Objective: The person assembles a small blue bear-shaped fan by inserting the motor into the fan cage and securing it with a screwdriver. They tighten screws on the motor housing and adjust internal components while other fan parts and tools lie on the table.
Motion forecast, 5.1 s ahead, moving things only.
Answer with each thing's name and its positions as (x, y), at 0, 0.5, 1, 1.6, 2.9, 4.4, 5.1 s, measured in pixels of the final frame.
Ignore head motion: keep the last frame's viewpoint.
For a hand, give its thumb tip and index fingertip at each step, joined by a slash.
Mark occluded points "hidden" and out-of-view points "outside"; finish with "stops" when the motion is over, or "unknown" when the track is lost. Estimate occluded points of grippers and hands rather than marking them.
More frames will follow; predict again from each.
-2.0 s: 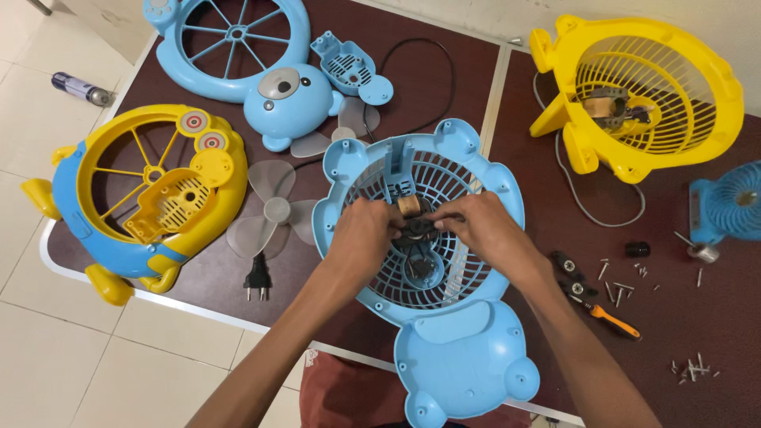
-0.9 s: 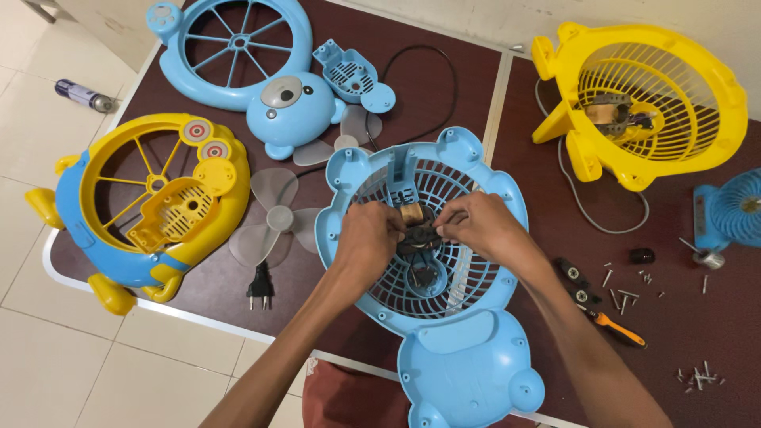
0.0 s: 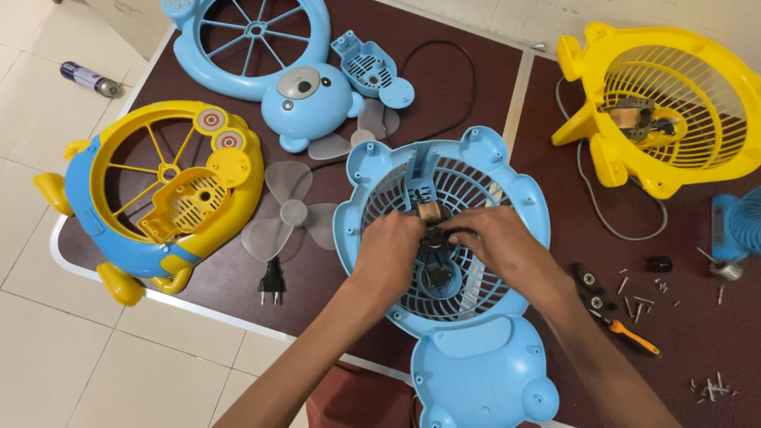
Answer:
left hand: (401, 250)/(409, 245) (409, 246)/(420, 235) (423, 245)/(430, 232) (422, 243)/(425, 233) stops
right hand: (451, 242)/(441, 225) (449, 251)/(441, 225) (438, 236)/(443, 226) (442, 233)/(446, 225) (436, 236)/(452, 235) (474, 258)/(449, 219) (471, 247)/(456, 219)

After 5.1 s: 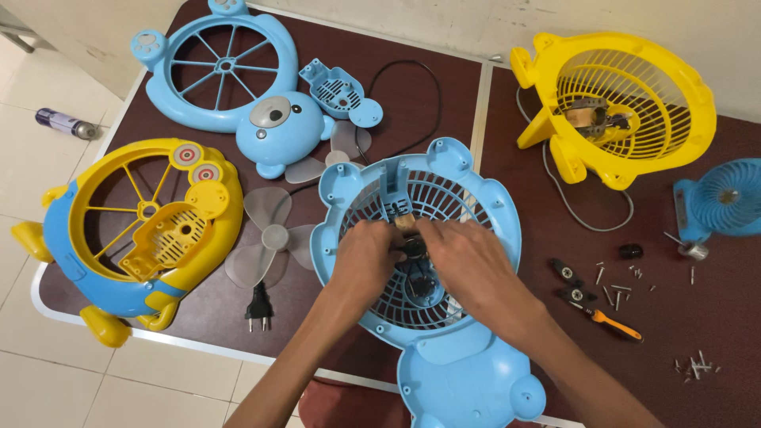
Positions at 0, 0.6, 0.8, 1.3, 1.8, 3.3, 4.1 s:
black fan motor with copper coil: (409, 237) (404, 233) (403, 233) (405, 236) (407, 238) (451, 236) (451, 236)
orange and black screwdriver: (610, 322) (610, 322) (610, 322) (610, 322) (610, 322) (668, 349) (748, 353)
left hand: (402, 256)/(401, 245) (399, 254)/(404, 242) (401, 254)/(404, 242) (400, 256)/(400, 244) (396, 260)/(398, 246) (635, 297)/(641, 293) (683, 346)/(682, 340)
right hand: (443, 252)/(426, 226) (435, 261)/(419, 244) (430, 252)/(419, 244) (436, 251)/(421, 238) (420, 246)/(441, 244) (665, 359)/(674, 343) (743, 357)/(751, 352)

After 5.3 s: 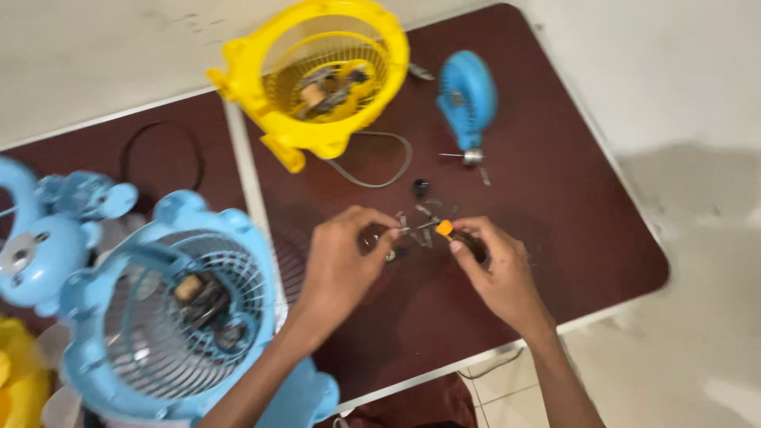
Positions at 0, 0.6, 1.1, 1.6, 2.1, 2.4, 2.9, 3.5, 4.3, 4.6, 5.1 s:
black fan motor with copper coil: (200, 298) (200, 298) (185, 306) (190, 301) (192, 298) (188, 299) (165, 310) (180, 311) hidden hidden hidden
orange and black screwdriver: (458, 238) (238, 288) (182, 312) (175, 315) (167, 318) (164, 316) hidden hidden (117, 320) (121, 316) (127, 313)
small silver screw: (402, 229) (213, 288) hidden hidden hidden hidden hidden hidden hidden hidden hidden
left hand: (394, 233)/(393, 225) (194, 317)/(190, 304) (186, 322)/(166, 298) (189, 318)/(171, 294) (197, 315)/(179, 291) (196, 318)/(174, 293) (184, 330)/(179, 316) (191, 316)/(188, 300) (156, 323)/(146, 304) (157, 328)/(137, 306) (161, 324)/(136, 307)
right hand: (452, 242)/(453, 226) (247, 296)/(243, 278) (197, 317)/(189, 302) (188, 322)/(191, 303) (179, 324)/(188, 303) (170, 319)/(195, 299) (156, 322)/(159, 293) (141, 318)/(153, 287) (129, 342)/(149, 298) (137, 336)/(152, 294) (140, 329)/(156, 292)

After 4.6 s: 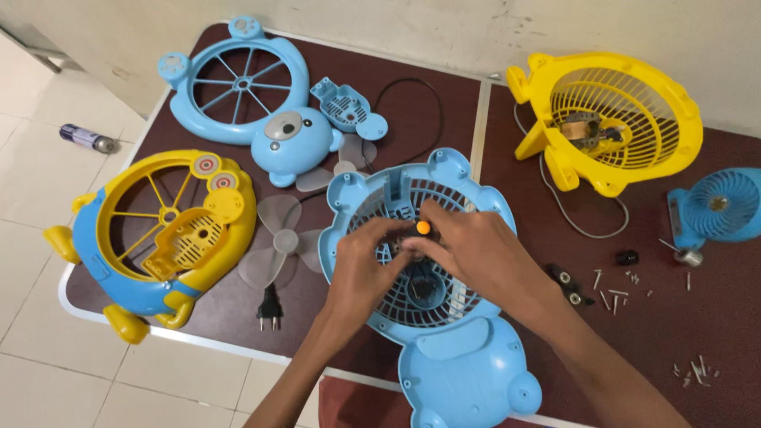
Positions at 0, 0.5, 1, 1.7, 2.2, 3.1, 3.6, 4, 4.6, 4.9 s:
orange and black screwdriver: (422, 229) (422, 230) (412, 241) (416, 241) (419, 243) (415, 245) (413, 243) stops
right hand: (408, 250)/(431, 224) (409, 245)/(430, 224) (401, 259)/(415, 233) (408, 259)/(415, 228) (411, 265)/(417, 230) (402, 260)/(404, 230) (409, 256)/(409, 236) (414, 250)/(415, 226) (412, 254)/(411, 229) (420, 256)/(409, 226)

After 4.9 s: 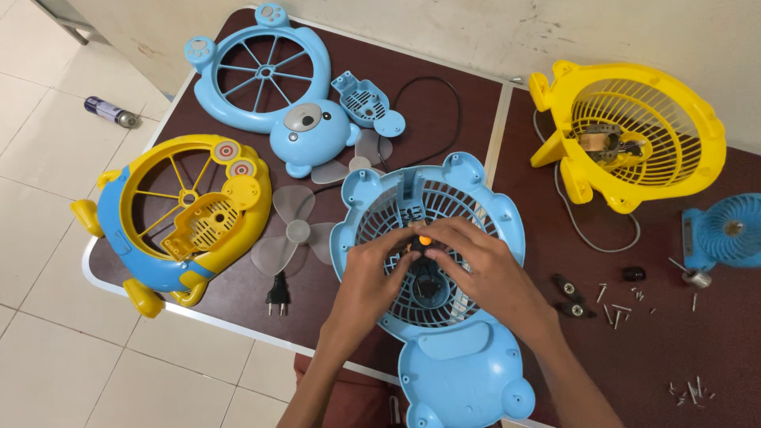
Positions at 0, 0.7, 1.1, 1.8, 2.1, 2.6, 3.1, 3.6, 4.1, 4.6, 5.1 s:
orange and black screwdriver: (424, 240) (416, 238) (396, 227) (443, 219) (444, 216) (450, 214) (454, 218) (463, 223) stops
left hand: (417, 256)/(418, 231) (418, 253)/(417, 224) (403, 235)/(388, 210) (408, 261)/(411, 242) (400, 266)/(407, 240) (406, 260)/(408, 251) (408, 265)/(410, 250) (407, 266)/(407, 245) (402, 261)/(404, 250) (404, 268)/(407, 255) (406, 253)/(417, 235)
right hand: (430, 258)/(421, 228) (448, 244)/(444, 227) (428, 244)/(422, 220) (439, 231)/(451, 235) (438, 231)/(447, 229) (446, 229)/(448, 229) (452, 226)/(444, 229) (461, 225)/(446, 223) (465, 222)/(452, 222) stops

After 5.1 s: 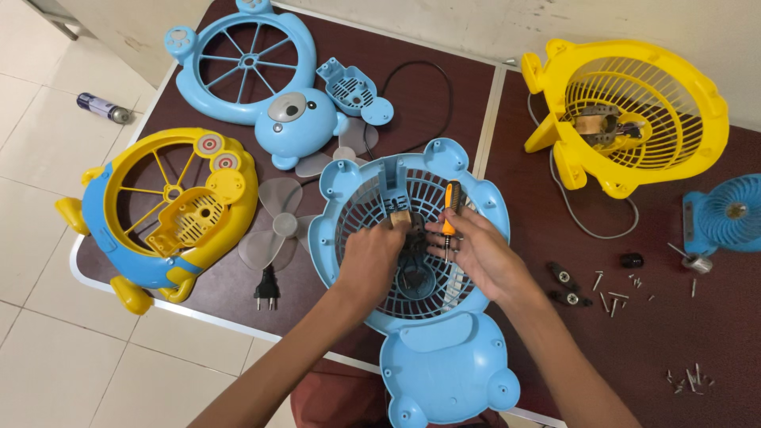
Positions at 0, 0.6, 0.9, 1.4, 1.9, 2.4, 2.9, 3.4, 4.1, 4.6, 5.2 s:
orange and black screwdriver: (451, 214) (449, 214) (448, 216) (446, 216) (448, 215) (439, 213) (438, 212) (527, 216) (528, 225) (529, 232) (529, 232)
left hand: (391, 246)/(402, 227) (394, 242)/(404, 225) (397, 245)/(406, 228) (381, 273)/(396, 244) (396, 252)/(399, 229) (403, 261)/(403, 231) (400, 245)/(406, 224) (402, 248)/(409, 225) (399, 241)/(400, 217) (391, 267)/(384, 228) (399, 261)/(385, 220)
right hand: (451, 211)/(441, 213) (449, 212)/(437, 213) (447, 213)/(437, 214) (446, 211)/(439, 217) (450, 212)/(437, 214) (437, 215)/(429, 215) (439, 213)/(425, 216) (519, 222)/(527, 220) (496, 231)/(492, 227) (413, 228)/(418, 226) (420, 232)/(426, 219)

